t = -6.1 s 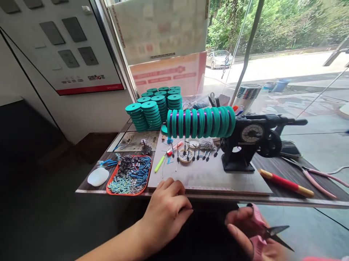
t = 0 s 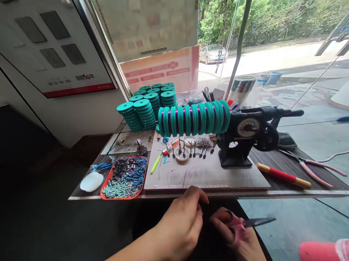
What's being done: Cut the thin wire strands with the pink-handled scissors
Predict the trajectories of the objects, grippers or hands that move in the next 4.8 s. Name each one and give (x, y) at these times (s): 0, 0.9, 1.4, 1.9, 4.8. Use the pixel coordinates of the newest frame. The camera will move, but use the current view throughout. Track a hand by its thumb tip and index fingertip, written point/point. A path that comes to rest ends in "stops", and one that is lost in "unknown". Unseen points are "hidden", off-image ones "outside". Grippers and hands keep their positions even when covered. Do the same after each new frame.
pink-handled scissors: (243, 225) (247, 220) (254, 222) (237, 225) (215, 234)
left hand: (198, 212)/(208, 207) (205, 214)/(206, 215) (195, 185)/(199, 190) (195, 183)/(196, 187) (194, 211)/(200, 214)
right hand: (210, 218)/(213, 228) (209, 208)/(209, 215) (218, 198)/(214, 195) (211, 212)/(207, 220) (202, 226)/(207, 240)

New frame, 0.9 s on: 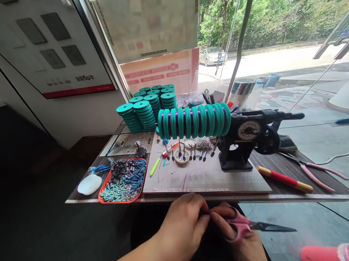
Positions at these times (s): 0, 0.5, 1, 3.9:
pink-handled scissors: (248, 226) (256, 228) (238, 231) (215, 240)
left hand: (205, 219)/(206, 219) (196, 188)/(199, 193) (195, 187)/(196, 190) (194, 216)/(200, 219)
right hand: (209, 213)/(209, 220) (219, 202)/(214, 199) (212, 217)/(207, 225) (202, 231)/(207, 245)

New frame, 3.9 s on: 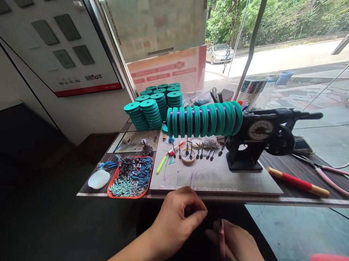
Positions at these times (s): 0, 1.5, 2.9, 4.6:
pink-handled scissors: (222, 238) (239, 236) (236, 231) (210, 224)
thin wire strands: hidden hidden (205, 187) (194, 183)
left hand: (202, 213)/(208, 217) (215, 228)/(218, 228) (203, 184)/(203, 189) (193, 187)/(195, 191)
right hand: (209, 229)/(213, 243) (216, 234)/(217, 243) (208, 216)/(209, 225) (208, 209)/(207, 213)

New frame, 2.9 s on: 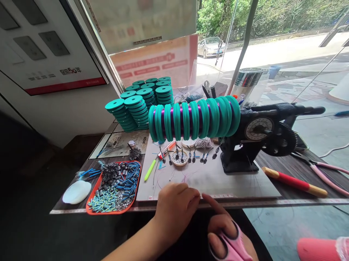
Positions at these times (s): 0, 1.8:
pink-handled scissors: (234, 249) (205, 242)
thin wire strands: (198, 196) (187, 192)
left hand: (196, 193)/(197, 198) (186, 197)/(188, 201)
right hand: (202, 232)/(204, 240) (203, 226)/(202, 227)

